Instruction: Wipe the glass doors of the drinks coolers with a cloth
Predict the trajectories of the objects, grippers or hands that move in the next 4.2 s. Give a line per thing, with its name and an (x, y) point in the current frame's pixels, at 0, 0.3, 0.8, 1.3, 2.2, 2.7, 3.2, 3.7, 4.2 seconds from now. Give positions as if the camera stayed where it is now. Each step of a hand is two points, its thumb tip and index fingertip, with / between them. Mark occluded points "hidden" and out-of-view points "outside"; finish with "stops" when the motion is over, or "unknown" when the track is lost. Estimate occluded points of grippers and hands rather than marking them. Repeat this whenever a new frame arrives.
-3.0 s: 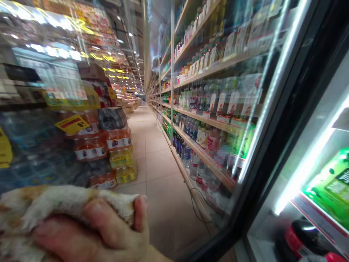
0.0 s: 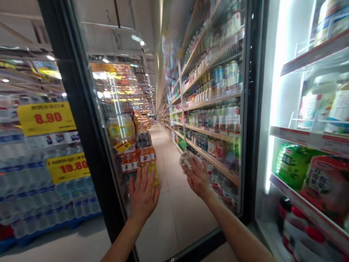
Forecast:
white cloth with brown patches: (188, 161) (225, 155) (223, 160) (224, 171) (193, 175) (148, 195) (133, 180) (165, 176) (189, 182)
black-framed glass cooler door: (169, 120) (170, 119) (174, 124) (174, 126) (177, 130) (178, 134) stops
left hand: (157, 182)/(154, 168) (158, 185)/(155, 171) (157, 195)/(157, 182) (158, 201)/(158, 187) (143, 236)/(142, 217) (132, 253)/(128, 233) (131, 237)/(121, 220) (141, 214)/(133, 198) (150, 215)/(147, 201)
right hand: (193, 172)/(188, 163) (215, 164)/(217, 154) (211, 170)/(213, 159) (213, 181)/(215, 169) (184, 192)/(181, 179) (148, 215)/(141, 205) (131, 205)/(124, 195) (160, 199)/(154, 189) (182, 201)/(179, 188)

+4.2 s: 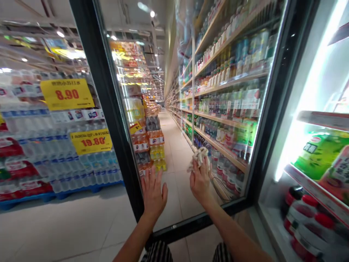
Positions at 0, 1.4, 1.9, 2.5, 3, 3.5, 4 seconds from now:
white cloth with brown patches: (200, 159) (202, 152) (202, 152) (242, 144) (245, 137) (223, 127) (186, 127)
black-framed glass cooler door: (190, 111) (186, 109) (184, 110) (185, 107) (181, 101) (184, 92) (193, 85)
left hand: (163, 183)/(161, 170) (193, 167)/(202, 156) (181, 158)/(188, 145) (183, 158)/(188, 146) (184, 158)/(188, 146) (180, 156)/(185, 145) (165, 146)/(167, 133)
right hand: (192, 176)/(190, 164) (198, 169)/(199, 156) (201, 159)/(200, 150) (233, 150)/(237, 141) (237, 145)/(239, 136) (222, 139)/(220, 129) (194, 137)/(188, 128)

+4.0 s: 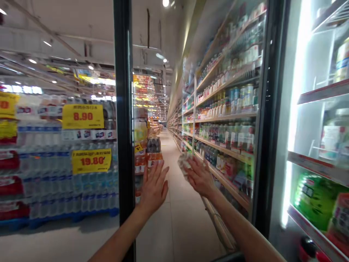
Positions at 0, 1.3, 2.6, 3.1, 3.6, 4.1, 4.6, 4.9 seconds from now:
white cloth with brown patches: (187, 162) (192, 177) (189, 170) (186, 179) (188, 169) (169, 141) (182, 133) (200, 164)
left hand: (165, 180)/(169, 168) (189, 179)/(194, 175) (185, 171)/(192, 168) (182, 178)/(189, 175) (184, 169)/(193, 166) (170, 150)/(177, 143) (183, 143)/(189, 136) (199, 166)/(205, 164)
right hand: (194, 172)/(188, 163) (207, 159)/(209, 147) unknown

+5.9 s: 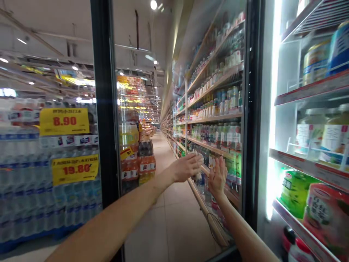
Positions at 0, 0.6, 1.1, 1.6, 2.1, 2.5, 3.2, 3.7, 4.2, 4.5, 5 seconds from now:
white cloth with brown patches: (195, 163) (155, 135) (150, 137) (166, 155) (175, 171) (180, 162) (175, 143) (168, 144) (198, 147) (206, 148) (211, 147)
left hand: (194, 169)/(198, 166) (159, 148)/(166, 140) (154, 150)/(160, 141) (163, 165)/(171, 159) (171, 173)/(179, 169) (176, 166)/(184, 160) (173, 155)/(181, 143) (158, 150)/(161, 131) (160, 147)/(161, 130) stops
right hand: (212, 170)/(217, 159) (211, 171)/(216, 160) (210, 171)/(215, 159) (192, 167)/(195, 154) (192, 167)/(195, 155) (192, 167)/(195, 155) (194, 168)/(196, 154) (161, 157)/(160, 145) (192, 159)/(192, 148) (201, 158)/(200, 148) (206, 159)/(205, 150)

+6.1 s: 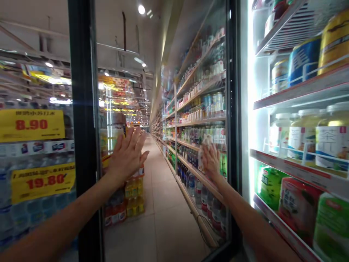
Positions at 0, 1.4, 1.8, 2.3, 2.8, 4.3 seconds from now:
white cloth with brown patches: (207, 148) (200, 112) (203, 117) (178, 106) (161, 107) (175, 145)
black-framed glass cooler door: (160, 132) (164, 128) (165, 127) (169, 127) (169, 126) (169, 142)
left hand: (148, 152)/(147, 133) (147, 151)/(146, 133) (137, 151)/(134, 131) (120, 153)/(126, 135) (106, 142)/(99, 119) (134, 154)/(136, 140)
right hand: (204, 155)/(203, 146) (192, 121)/(192, 113) (193, 119)/(194, 111) (168, 118)/(168, 108) (151, 125)/(148, 114) (167, 153)/(167, 144)

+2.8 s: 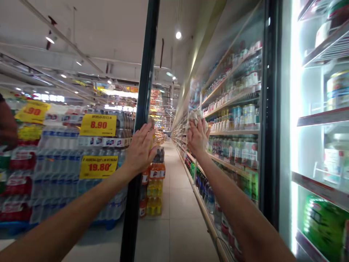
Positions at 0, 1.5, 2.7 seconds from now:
white cloth with brown patches: (196, 120) (203, 154) (180, 109)
black-framed glass cooler door: (204, 138) (199, 151) (200, 95)
left hand: (156, 146)/(156, 129) (169, 158)/(171, 146) (168, 114)/(172, 110)
right hand: (186, 135)/(185, 125) (195, 161)/(196, 153) (183, 113)/(179, 111)

